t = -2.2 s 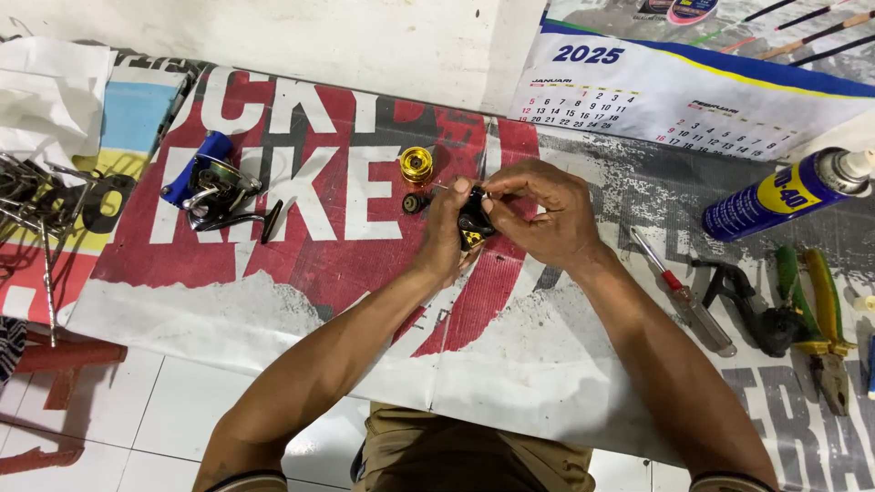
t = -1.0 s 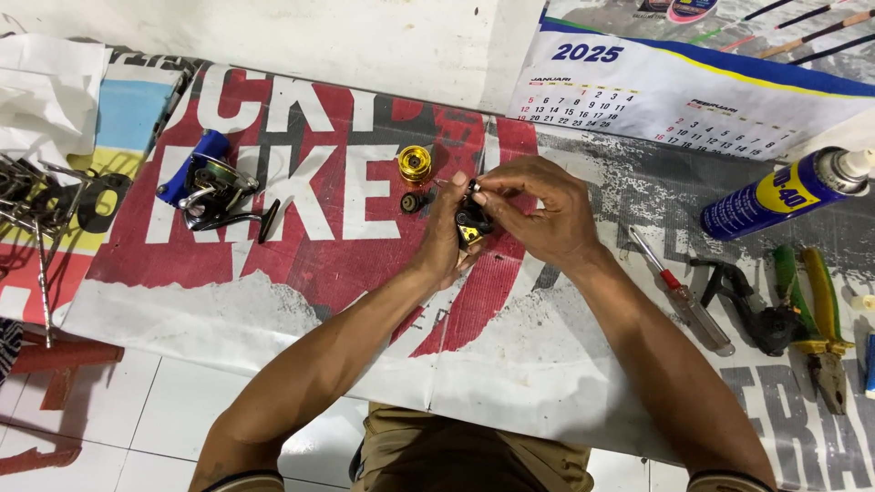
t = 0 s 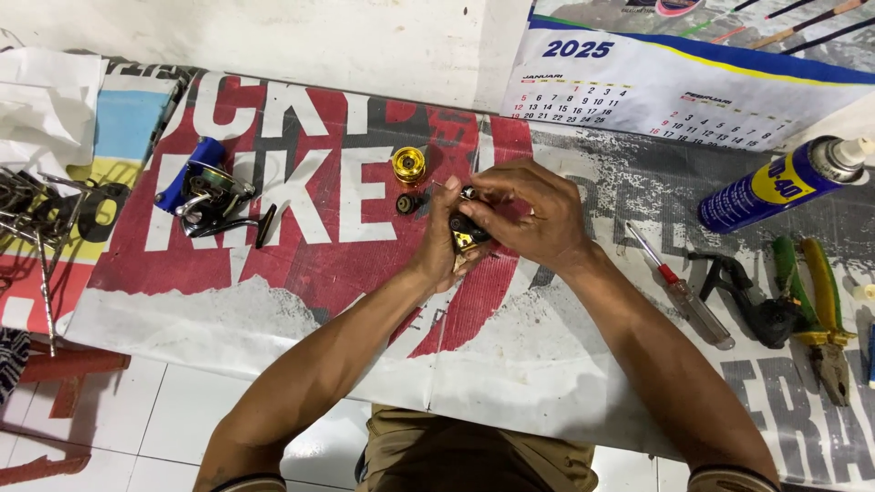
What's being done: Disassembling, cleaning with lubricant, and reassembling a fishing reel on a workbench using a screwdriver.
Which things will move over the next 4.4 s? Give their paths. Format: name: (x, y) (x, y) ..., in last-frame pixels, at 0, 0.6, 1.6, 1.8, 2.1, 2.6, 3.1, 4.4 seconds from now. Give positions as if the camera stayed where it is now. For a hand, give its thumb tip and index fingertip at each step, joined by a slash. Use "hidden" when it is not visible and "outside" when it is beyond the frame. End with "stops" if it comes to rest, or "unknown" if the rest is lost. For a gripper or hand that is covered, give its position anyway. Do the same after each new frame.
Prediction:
black and gold fishing reel rotor with bail wire: (466, 223) (468, 226) (457, 239) (454, 236) (446, 227) (451, 224) (448, 218) (454, 228)
left hand: (452, 183)/(489, 207) (451, 184)/(493, 207) (441, 190)/(504, 215) (437, 185)/(495, 213) (419, 193)/(466, 217) (423, 184)/(470, 207) (421, 179)/(474, 193) (438, 179)/(481, 205)
right hand: (468, 201)/(473, 182) (474, 195)/(477, 185) (475, 197)/(469, 187) (475, 199)/(472, 187) (477, 203)/(476, 194) (478, 200)/(473, 188) (476, 196)/(479, 163) (480, 192)/(471, 188)

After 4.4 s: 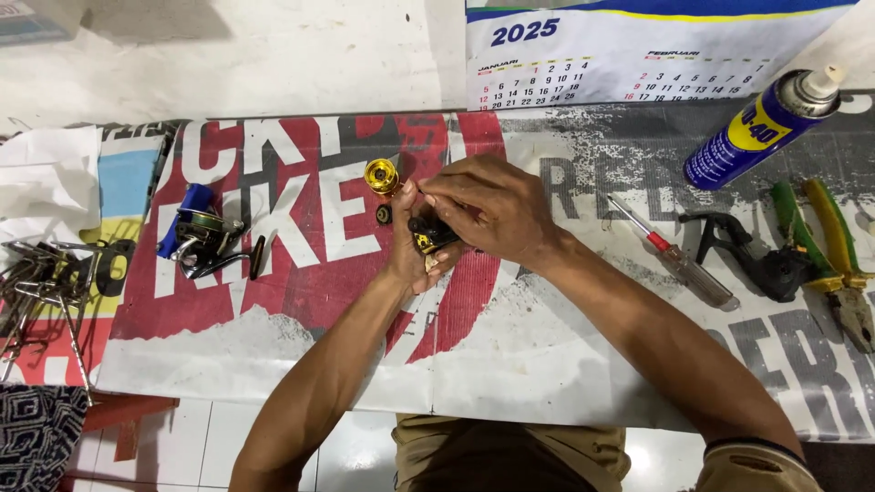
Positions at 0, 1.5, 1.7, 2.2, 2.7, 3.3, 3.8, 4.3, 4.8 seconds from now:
left hand: (409, 185)/(457, 203) (400, 188)/(446, 204) (401, 190)/(452, 201) (397, 187)/(451, 207) (401, 189)/(452, 200) (402, 191)/(452, 201) (403, 190)/(453, 201) (403, 190)/(455, 203) (391, 182)/(450, 193)
right hand: (435, 194)/(425, 192) (434, 194)/(424, 191) (432, 192)/(426, 186) (434, 195)/(426, 189) (433, 193)/(427, 187) (432, 196)/(426, 186) (437, 193)/(429, 187) (437, 195)/(427, 188) (438, 179)/(434, 168)

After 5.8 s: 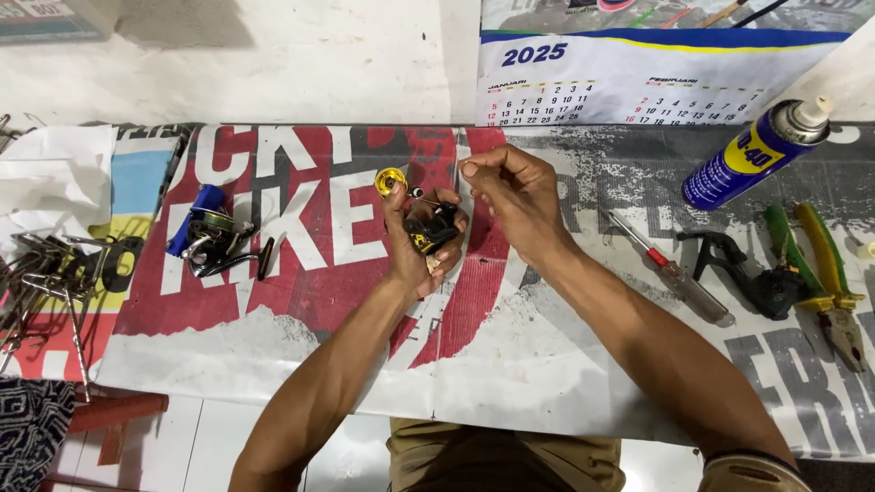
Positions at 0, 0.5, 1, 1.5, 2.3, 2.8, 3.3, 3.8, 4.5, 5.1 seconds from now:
left hand: (395, 184)/(455, 199) (397, 184)/(456, 200) (405, 191)/(456, 212) (414, 194)/(470, 216) (418, 197)/(472, 217) (409, 209)/(426, 183) (404, 209)/(425, 182) (407, 204)/(423, 181) (400, 202)/(420, 181) (407, 199)/(430, 181)
right hand: (465, 167)/(462, 161) (457, 176)/(457, 171) (438, 200)/(435, 188) (444, 200)/(434, 190) (442, 205)/(432, 195) (436, 210)/(436, 204) (435, 221)/(434, 201) (439, 217)/(433, 205) (439, 218)/(436, 201) (439, 221)/(431, 195)

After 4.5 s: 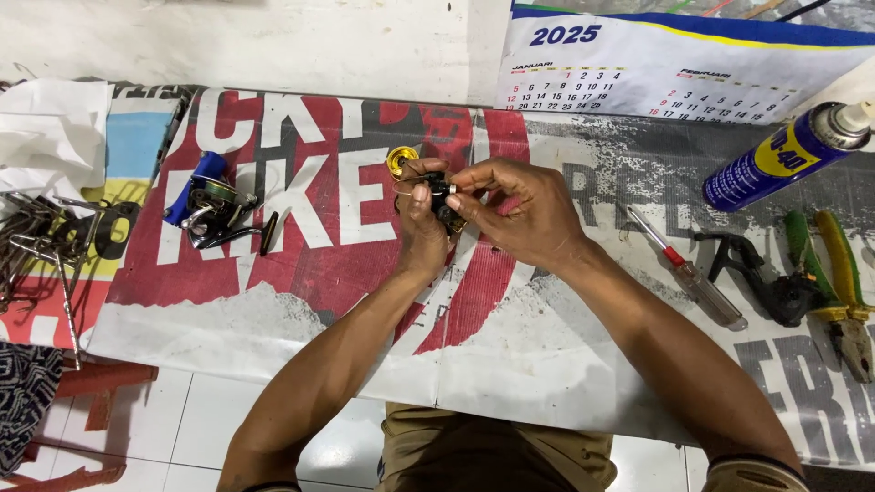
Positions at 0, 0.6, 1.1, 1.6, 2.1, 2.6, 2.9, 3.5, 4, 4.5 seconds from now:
black and gold fishing reel rotor with bail wire: (440, 200) (442, 202) (443, 202) (445, 205) (449, 205) (456, 213) (452, 215) (460, 233) (459, 234) (457, 221)
left hand: (413, 183)/(435, 162) (421, 181)/(444, 163) (421, 184)/(446, 166) (430, 186)/(447, 165) (429, 183)/(447, 164) (426, 180)/(474, 184) (419, 172)/(485, 196) (430, 177)/(494, 215) (437, 183)/(493, 218) (431, 178)/(485, 200)
right hand: (457, 203)/(455, 185) (457, 206)/(451, 178) (464, 198)/(453, 192) (468, 196)/(468, 197) (471, 195)/(475, 199) (477, 188)/(475, 183) (472, 192)/(463, 175) (459, 200)/(455, 186) (456, 193)/(449, 187) (458, 192)/(451, 187)

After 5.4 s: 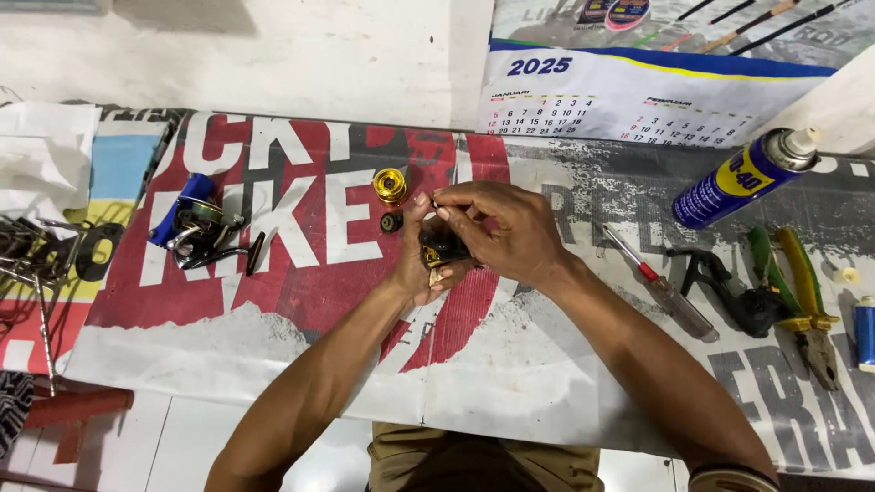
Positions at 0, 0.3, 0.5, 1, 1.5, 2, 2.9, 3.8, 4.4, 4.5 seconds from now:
black and gold fishing reel rotor with bail wire: (442, 242) (440, 240) (435, 239) (424, 232) (425, 235) (425, 231) (417, 225) (425, 228) stops
left hand: (426, 198)/(473, 225) (419, 195)/(469, 230) (410, 192)/(469, 220) (390, 196)/(450, 208) (400, 201)/(452, 216) (396, 199)/(448, 204) (377, 193)/(439, 191) (384, 196)/(447, 194) stops
right hand: (447, 208)/(439, 196) (449, 209)/(441, 196) (445, 210)/(435, 196) (434, 245)/(427, 215) (433, 231)/(427, 216) (438, 233)/(434, 218) (503, 146)/(504, 144) (507, 153)/(501, 133) (519, 148)/(513, 142) (518, 151)/(507, 145)

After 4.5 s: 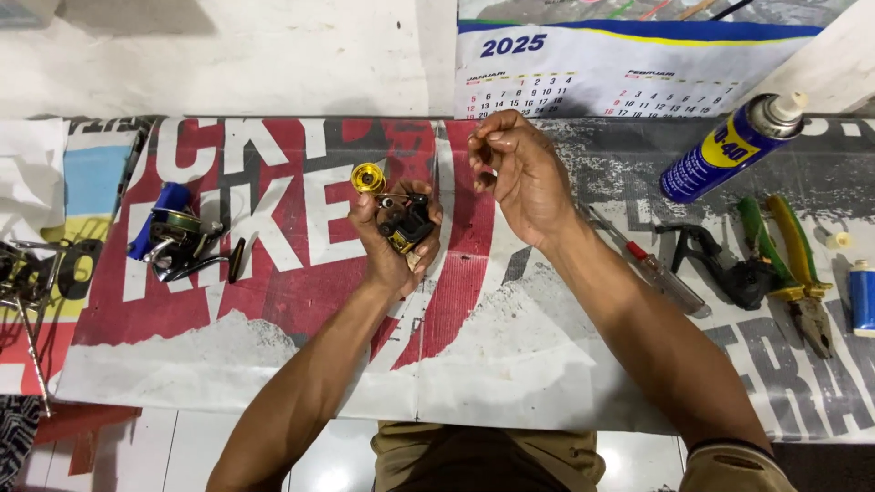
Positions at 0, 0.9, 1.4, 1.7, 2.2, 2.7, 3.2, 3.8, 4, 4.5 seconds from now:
black and gold fishing reel rotor with bail wire: (406, 223) (408, 227) (408, 229) (413, 231) (417, 230) (436, 204) (436, 214) (434, 219) (435, 219) (446, 224)
left hand: (362, 193)/(425, 188) (382, 200)/(432, 212) (384, 198)/(434, 195) (391, 200)/(433, 195) (394, 201)/(442, 205) (428, 201)/(418, 183) (422, 194)/(425, 171) (414, 199)/(420, 190) (411, 197)/(420, 188) (427, 206)/(431, 194)
right hand: (493, 138)/(482, 133) (409, 217)/(394, 194) (414, 224)/(402, 204) (415, 223)/(404, 202) (425, 221)/(418, 201) (434, 188)/(431, 170) (429, 187)/(427, 172) (421, 198)/(416, 181) (425, 193)/(416, 177) (436, 199)/(435, 186)

